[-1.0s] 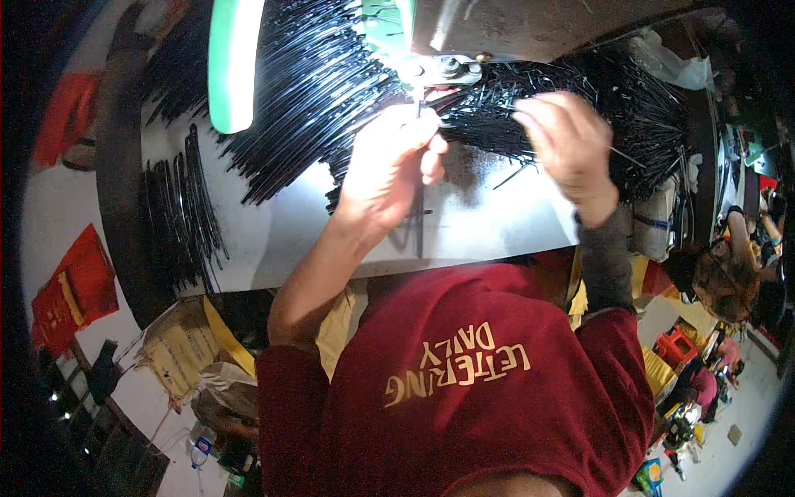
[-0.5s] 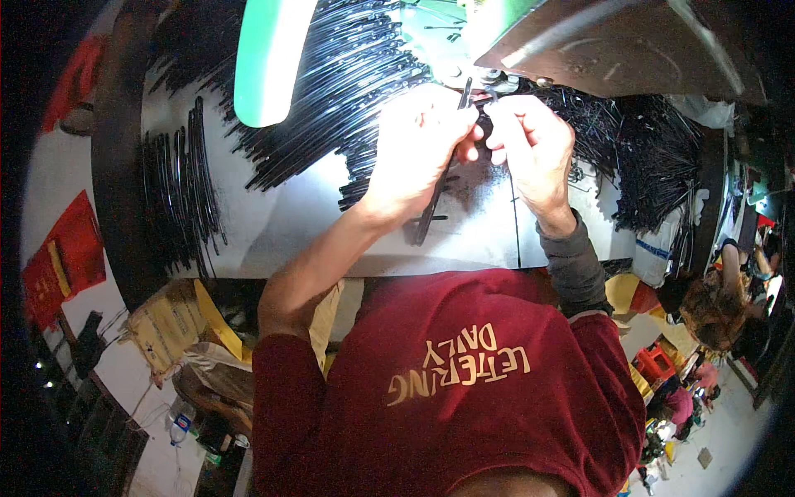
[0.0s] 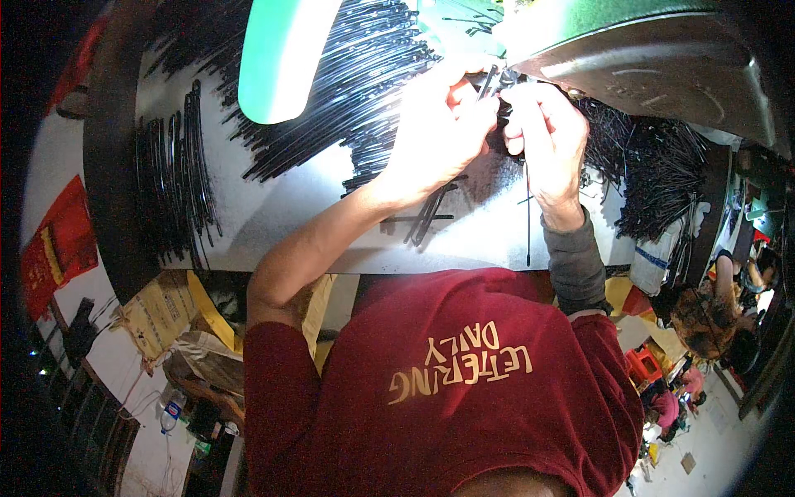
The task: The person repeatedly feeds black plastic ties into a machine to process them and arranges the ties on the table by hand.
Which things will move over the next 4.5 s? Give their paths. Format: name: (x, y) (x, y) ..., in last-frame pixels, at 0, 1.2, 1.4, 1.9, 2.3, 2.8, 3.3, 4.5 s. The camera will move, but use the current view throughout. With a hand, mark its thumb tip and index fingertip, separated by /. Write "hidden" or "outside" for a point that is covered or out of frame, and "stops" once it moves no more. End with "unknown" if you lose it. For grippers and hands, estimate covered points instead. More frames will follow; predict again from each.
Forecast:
small bunch of black plastic ties: (450, 162) (458, 157) (467, 163) (470, 154) (474, 159) (225, 164) hidden hidden
thin black plastic tie: (527, 184) (512, 150) (481, 191) (484, 181) (488, 194) hidden hidden hidden
left hand: (500, 106)/(485, 89) (508, 104)/(499, 93) (516, 102)/(504, 91) (517, 87)/(504, 74) (524, 80)/(519, 106) (225, 101)/(210, 82) (422, 227)/(430, 218) (457, 104)/(477, 81)
right hand: (518, 98)/(508, 96) (509, 140)/(495, 159) (484, 159)/(476, 184) (494, 138)/(478, 170) (502, 134)/(479, 169) (546, 212)/(544, 201) (515, 176)/(515, 161) (498, 125)/(493, 116)

